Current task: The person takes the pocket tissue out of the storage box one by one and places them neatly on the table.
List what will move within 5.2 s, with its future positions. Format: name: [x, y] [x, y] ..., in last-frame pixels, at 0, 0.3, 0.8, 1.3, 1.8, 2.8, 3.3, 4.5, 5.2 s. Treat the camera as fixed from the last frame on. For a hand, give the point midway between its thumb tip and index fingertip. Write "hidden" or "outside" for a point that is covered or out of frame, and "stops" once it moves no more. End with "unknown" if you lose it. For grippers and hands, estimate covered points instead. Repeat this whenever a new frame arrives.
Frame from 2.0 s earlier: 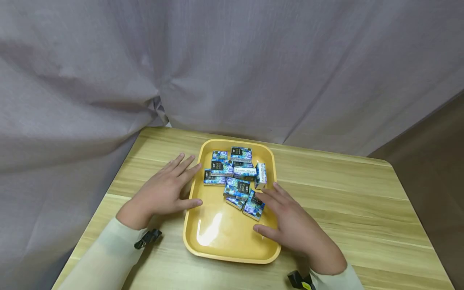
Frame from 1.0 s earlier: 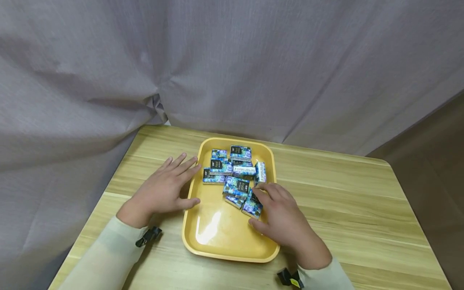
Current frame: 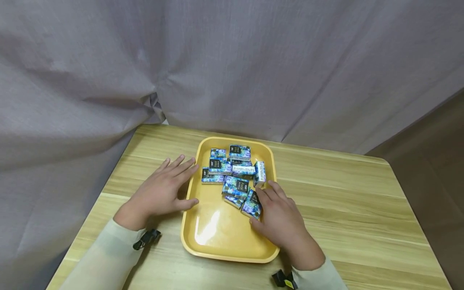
blue floral pocket tissue pack: [252, 205] [253, 205] [254, 207] [255, 205] [258, 202] [276, 190] [283, 186] [288, 184] [284, 185]
right hand: [261, 201] [261, 202] [262, 203] [264, 201] [266, 199] [283, 189] [290, 185] [295, 182] [289, 184]

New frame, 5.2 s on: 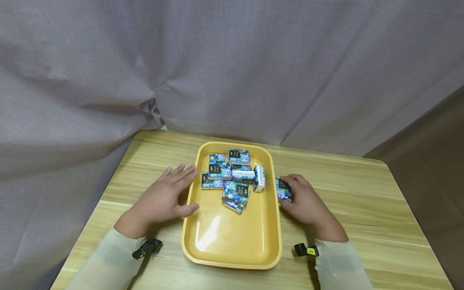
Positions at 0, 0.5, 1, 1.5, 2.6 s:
right hand: [289, 188] [289, 188] [291, 188] [286, 180] [243, 191]

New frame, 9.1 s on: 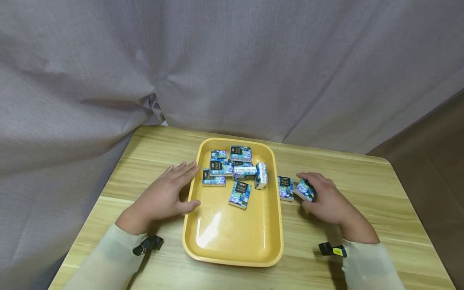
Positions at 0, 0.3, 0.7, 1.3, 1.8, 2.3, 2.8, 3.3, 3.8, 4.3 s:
right hand: [307, 187] [308, 188] [306, 189] [304, 188] [303, 188] [301, 186] [300, 185] [299, 187] [299, 182] [295, 179]

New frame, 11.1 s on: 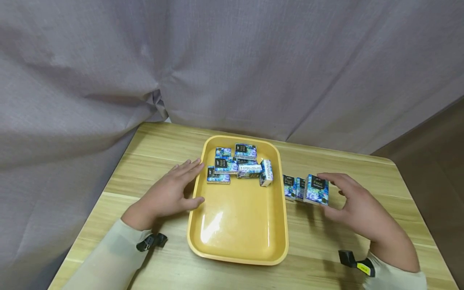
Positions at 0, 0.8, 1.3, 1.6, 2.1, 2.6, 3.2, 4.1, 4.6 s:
blue floral pocket tissue pack: [317, 190] [329, 192] [326, 194] [323, 194] stops
right hand: [324, 190] [337, 191] [334, 192] [331, 192] [329, 193] [328, 194] [328, 186] [284, 175] [273, 170]

